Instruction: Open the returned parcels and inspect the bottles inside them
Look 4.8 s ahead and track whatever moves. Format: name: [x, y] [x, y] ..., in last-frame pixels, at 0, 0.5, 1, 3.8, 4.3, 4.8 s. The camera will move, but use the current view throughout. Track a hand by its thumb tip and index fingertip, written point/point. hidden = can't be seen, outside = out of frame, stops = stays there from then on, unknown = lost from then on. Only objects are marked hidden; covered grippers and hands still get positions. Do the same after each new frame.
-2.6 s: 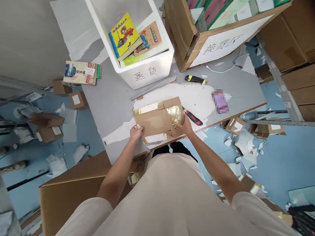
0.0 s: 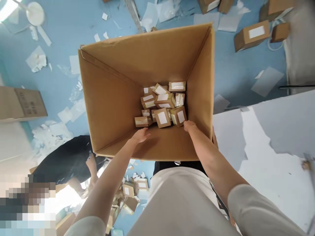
taped cardboard parcel with white labels: [142, 121] [142, 120] [142, 117] [268, 132] stops
left hand: [150, 135]/[147, 130] [140, 121]/[137, 121] [131, 120]/[137, 121] [151, 120]/[150, 120] [153, 116]/[162, 116] [155, 112]/[153, 111]

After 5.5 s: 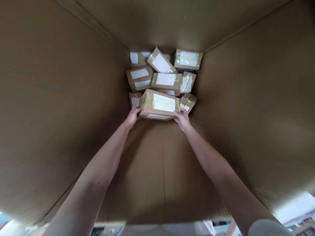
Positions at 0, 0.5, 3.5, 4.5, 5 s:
taped cardboard parcel with white labels: [159, 105] hidden outside stops
taped cardboard parcel with white labels: [188, 103] hidden [188, 120] outside outside

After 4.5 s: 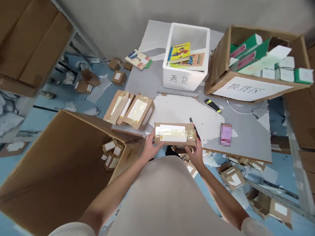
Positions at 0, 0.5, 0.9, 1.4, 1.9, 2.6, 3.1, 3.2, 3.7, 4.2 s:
taped cardboard parcel with white labels: [175, 134] [175, 122] [175, 125] [174, 125] [174, 122] [175, 124] [175, 121] [175, 122] [174, 125] [173, 124]
left hand: [162, 142]/[155, 128] [166, 129]/[160, 115] unknown
right hand: [185, 146]/[193, 134] [182, 134]/[192, 125] [184, 136]/[189, 126] [186, 130]/[185, 128] [189, 133]/[189, 129] [191, 126]/[189, 129] [193, 127]/[191, 125] [189, 132]/[192, 125] [188, 127]/[187, 128] [190, 134]/[189, 128]

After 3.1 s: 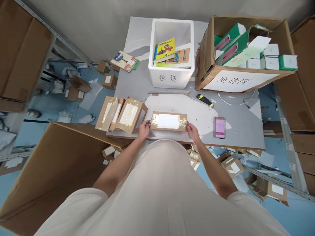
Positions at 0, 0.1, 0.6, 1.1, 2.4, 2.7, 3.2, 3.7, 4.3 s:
red and black utility knife: [189, 128] [189, 128] [189, 128] [189, 128] [200, 116] [172, 120] [168, 119] [167, 120] [171, 121]
left hand: [149, 124]/[151, 122] [151, 128]/[152, 122] [153, 124]/[153, 125] [151, 130]/[151, 126] [166, 129]/[165, 124] stops
right hand: [187, 126]/[185, 123] [183, 131]/[186, 122] [181, 126]/[181, 126] [184, 132]/[183, 126] [194, 121]/[196, 111] [173, 122]/[164, 117] [172, 121]/[161, 118] [173, 123]/[161, 119] [180, 123]/[168, 119]

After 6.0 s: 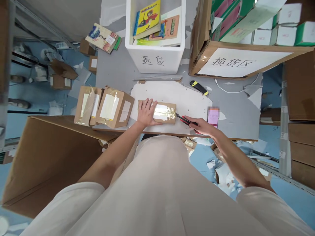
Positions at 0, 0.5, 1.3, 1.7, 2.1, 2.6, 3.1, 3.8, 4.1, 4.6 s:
red and black utility knife: [187, 121] [186, 128] [169, 107] [166, 133] [180, 111] [181, 125] [180, 126] [184, 124] [183, 123] [182, 129]
left hand: [161, 123]/[156, 102] [161, 122]/[155, 102] [148, 120]/[145, 110] [152, 98]/[153, 90] [143, 118]/[133, 111] [154, 124]/[150, 103] [154, 124]/[150, 103] stops
right hand: [188, 124]/[182, 115] [190, 134]/[186, 124] [165, 109]/[169, 107] [166, 133]/[168, 132] [176, 114]/[180, 113] [178, 126]/[183, 116] [178, 127]/[183, 117] [181, 127]/[181, 117] [182, 129]/[180, 119] [180, 133]/[181, 122]

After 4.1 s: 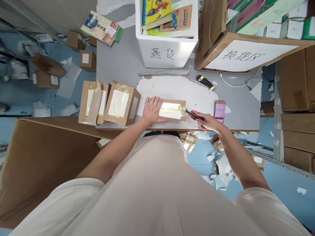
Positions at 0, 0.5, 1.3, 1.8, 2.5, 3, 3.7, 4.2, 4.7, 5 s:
red and black utility knife: [196, 117] [195, 122] [195, 129] [196, 135] [191, 114] [191, 105] [196, 103] [171, 108] [165, 110] [175, 110]
left hand: [167, 121]/[163, 100] [168, 120]/[163, 100] [168, 120]/[163, 100] [168, 120]/[162, 100] [159, 118]/[145, 106] [155, 107]/[153, 106] [155, 110]/[152, 109] [162, 116]/[165, 114] stops
right hand: [196, 123]/[192, 112] [195, 126]/[193, 116] [193, 131]/[192, 120] [195, 136]/[197, 126] [185, 120]/[188, 117] [187, 107]/[189, 107] [189, 108]/[193, 109] [176, 111]/[168, 104] [172, 110]/[158, 106] [184, 110]/[170, 107]

